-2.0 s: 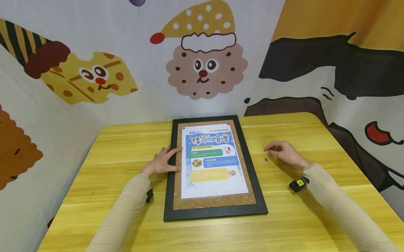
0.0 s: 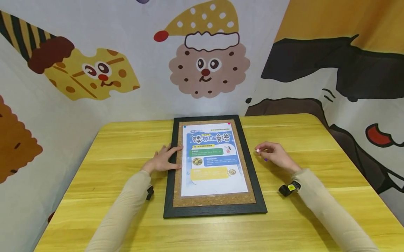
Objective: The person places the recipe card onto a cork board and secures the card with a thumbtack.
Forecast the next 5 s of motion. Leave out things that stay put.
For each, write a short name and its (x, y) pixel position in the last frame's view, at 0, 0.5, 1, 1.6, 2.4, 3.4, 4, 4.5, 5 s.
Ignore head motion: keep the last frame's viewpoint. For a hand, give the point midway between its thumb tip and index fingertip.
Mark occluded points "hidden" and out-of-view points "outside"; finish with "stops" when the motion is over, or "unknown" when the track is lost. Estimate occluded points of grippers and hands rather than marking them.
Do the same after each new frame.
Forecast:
white thumbtack: (258, 150) (252, 150) (247, 149) (234, 149) (212, 160) (192, 173) (186, 183) (184, 190) (183, 194)
right hand: (258, 152) (253, 151) (247, 150) (235, 151) (212, 162) (191, 176) (185, 184) (183, 194) (182, 197)

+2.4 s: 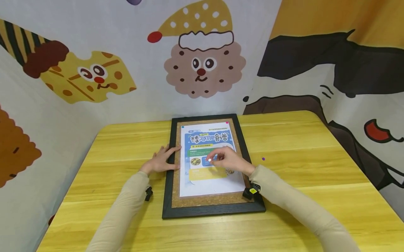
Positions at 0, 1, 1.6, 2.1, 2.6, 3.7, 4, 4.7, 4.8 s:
white thumbtack: (210, 160) (190, 173) (184, 183) (182, 190) (182, 194) stops
right hand: (210, 162) (189, 176) (183, 185) (181, 194) (180, 198) (180, 198) (178, 194) stops

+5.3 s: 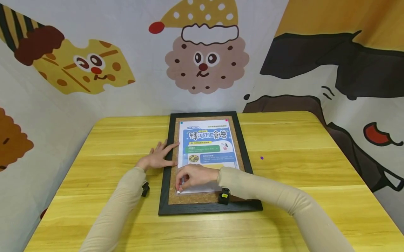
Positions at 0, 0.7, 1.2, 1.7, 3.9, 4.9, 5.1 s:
right hand: (178, 192) (179, 193) (179, 193) (178, 193) (227, 166) (243, 158) (248, 156)

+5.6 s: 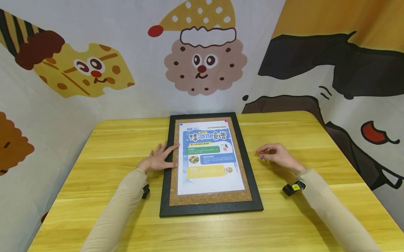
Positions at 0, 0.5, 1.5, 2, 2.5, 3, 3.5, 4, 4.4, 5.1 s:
purple thumbtack: (261, 159) (261, 158) (258, 157) (254, 157) (249, 161) (245, 167) (243, 172) (242, 179) (242, 183) (242, 187)
right hand: (260, 155) (263, 157) (258, 156) (252, 157) (248, 162) (245, 168) (242, 174) (241, 181) (242, 186) (242, 190)

